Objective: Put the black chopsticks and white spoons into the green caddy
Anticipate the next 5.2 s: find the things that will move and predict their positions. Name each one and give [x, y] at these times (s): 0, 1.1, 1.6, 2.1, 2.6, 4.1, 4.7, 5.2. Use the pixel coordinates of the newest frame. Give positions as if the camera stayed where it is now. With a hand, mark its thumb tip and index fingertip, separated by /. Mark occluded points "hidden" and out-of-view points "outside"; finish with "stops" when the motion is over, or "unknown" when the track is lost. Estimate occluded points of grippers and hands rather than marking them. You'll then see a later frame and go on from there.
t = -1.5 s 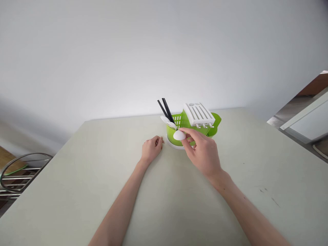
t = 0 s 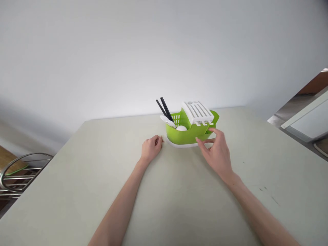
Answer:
white spoon: [181, 128] [189, 125] [198, 126] stops
green utensil caddy: [192, 127] [194, 126] [200, 127] stops
left hand: [161, 138]/[163, 144] [147, 142]/[149, 148] [134, 145]/[136, 151] [132, 146]/[135, 152] stops
right hand: [199, 139]/[207, 131] [198, 139]/[210, 129] [205, 140]/[219, 131] [207, 140]/[221, 129] [211, 157]/[213, 153] [201, 163]/[200, 164] stops

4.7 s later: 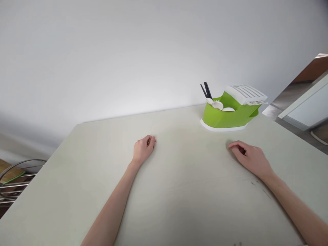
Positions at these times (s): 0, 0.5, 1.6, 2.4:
right hand: [234, 149]/[230, 150] [233, 149]/[229, 150] [234, 148]/[231, 145] [238, 145]/[240, 137]

